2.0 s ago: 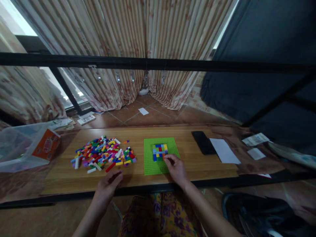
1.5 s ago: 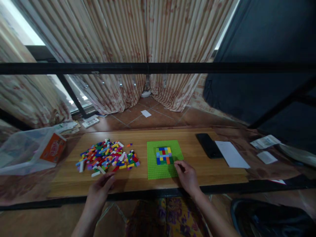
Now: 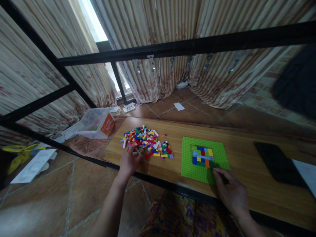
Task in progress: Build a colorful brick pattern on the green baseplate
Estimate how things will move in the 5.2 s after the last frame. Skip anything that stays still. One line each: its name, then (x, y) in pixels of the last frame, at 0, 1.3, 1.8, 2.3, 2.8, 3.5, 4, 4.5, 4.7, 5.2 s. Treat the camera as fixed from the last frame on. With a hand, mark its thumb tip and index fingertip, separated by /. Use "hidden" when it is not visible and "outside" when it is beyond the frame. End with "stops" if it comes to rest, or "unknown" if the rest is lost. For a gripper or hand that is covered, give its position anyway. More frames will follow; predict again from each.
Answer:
long white brick: (139, 152) (207, 158) (204, 156) stops
left hand: (141, 155)/(138, 146) (194, 165)/(196, 156) (196, 164)/(200, 155) (198, 166)/(201, 156) (198, 166)/(200, 156) (196, 169)/(198, 152) (198, 169)/(198, 152) (197, 172)/(197, 155) (181, 169)/(183, 155) (141, 155)/(139, 149)
right hand: (215, 173)/(213, 171) (213, 161)/(208, 161) (209, 158)/(206, 159) (211, 157)/(209, 156) (209, 155)/(209, 158) (233, 163)/(227, 163) (212, 163)/(209, 159) (211, 165)/(210, 161) stops

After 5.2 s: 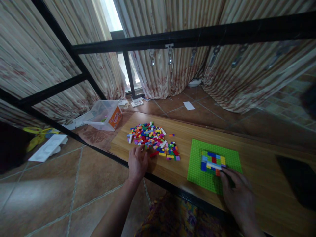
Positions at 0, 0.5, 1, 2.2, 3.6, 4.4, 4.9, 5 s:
long red brick: (154, 155) (154, 155) (154, 155) (154, 155) (154, 155) (155, 153) (164, 161) (180, 171)
left hand: (146, 153)/(144, 146) (147, 151)/(148, 145) (151, 149)/(151, 146) (168, 159)/(167, 161) (167, 165)/(169, 160) (154, 155)/(155, 155) (164, 165)/(163, 163) (179, 172)/(179, 170)
right hand: (222, 175)/(221, 169) (221, 175)/(221, 169) (222, 175)/(221, 169) (222, 175)/(221, 169) (222, 175)/(221, 169) (222, 174)/(221, 168) (226, 174)/(222, 168) (228, 175)/(224, 169)

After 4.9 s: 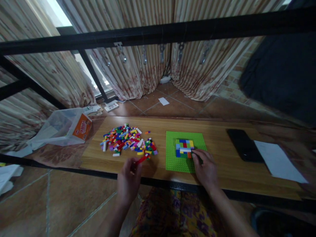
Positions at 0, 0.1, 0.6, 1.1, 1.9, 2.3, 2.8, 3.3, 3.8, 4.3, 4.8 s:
long red brick: (141, 160) (157, 165) (187, 153) (188, 152) (185, 151) stops
left hand: (141, 164)/(140, 162) (155, 167)/(156, 165) (184, 153)/(186, 153) (184, 152)/(187, 153) (180, 150)/(181, 147) (181, 155)/(183, 151) (134, 162)/(136, 160) (140, 155)/(141, 152) (113, 155)/(113, 152) (106, 145)/(104, 140) (117, 148)/(117, 145)
right hand: (194, 155)/(192, 151) (196, 155)/(193, 151) (193, 156)/(190, 152) (192, 151)/(192, 149) (189, 149)/(191, 150) (194, 150)/(191, 151) (195, 154)/(192, 154) (195, 154)/(193, 154) (194, 156)/(193, 154) stops

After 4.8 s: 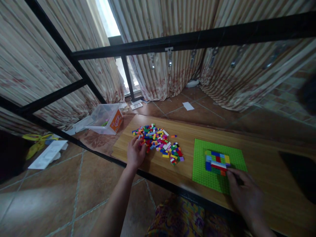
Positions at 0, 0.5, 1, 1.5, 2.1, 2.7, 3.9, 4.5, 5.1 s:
long red brick: hidden hidden hidden hidden (182, 190) (158, 154) (154, 151) stops
long white brick: (165, 133) (165, 133) (165, 133) (165, 133) (165, 133) (165, 133) hidden hidden (199, 168)
left hand: (145, 144)/(144, 142) (149, 148)/(148, 147) (152, 145)/(151, 146) (163, 154)/(161, 151) (182, 193)/(187, 194) (154, 157)/(157, 155) (155, 154)/(155, 151) (154, 155)/(155, 150) (153, 159)/(153, 153)
right hand: (230, 174)/(227, 171) (231, 172)/(227, 170) (232, 172)/(227, 170) (235, 173)/(231, 168) (191, 188)/(184, 183) (180, 141)/(179, 140) unknown

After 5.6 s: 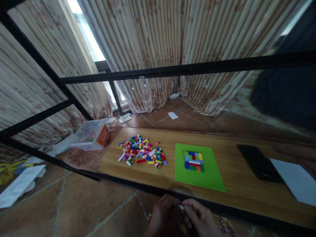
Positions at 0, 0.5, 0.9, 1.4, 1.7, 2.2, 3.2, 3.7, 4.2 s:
long white brick: (181, 207) (202, 187) (196, 165) (196, 164) (196, 165) (196, 165) (192, 166) (195, 166) (195, 166)
left hand: (175, 207)/(180, 206) (194, 188)/(196, 187) (186, 166)/(188, 164) (188, 162)/(189, 163) (188, 162)/(189, 163) (191, 163)/(189, 164) (192, 165)/(189, 165) (190, 160)/(187, 165) (191, 161)/(188, 165)
right hand: (183, 205)/(180, 210) (209, 189)/(204, 188) (202, 167)/(200, 167) (201, 165)/(201, 166) (201, 165)/(201, 167) (201, 164)/(201, 167) (197, 162)/(200, 168) stops

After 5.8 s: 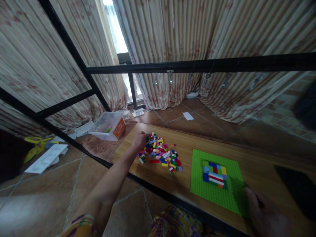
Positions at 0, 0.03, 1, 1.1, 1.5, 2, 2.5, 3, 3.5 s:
small dark green brick: hidden hidden (208, 181) (213, 184) (218, 184) (203, 173) (206, 172) stops
left hand: (145, 140)/(150, 138) (145, 140)/(150, 138) (211, 188)/(210, 181) (215, 190)/(214, 183) (219, 190)/(217, 183) (203, 178)/(202, 172) (210, 177)/(205, 171) (206, 170)/(204, 170) (207, 168)/(203, 169)

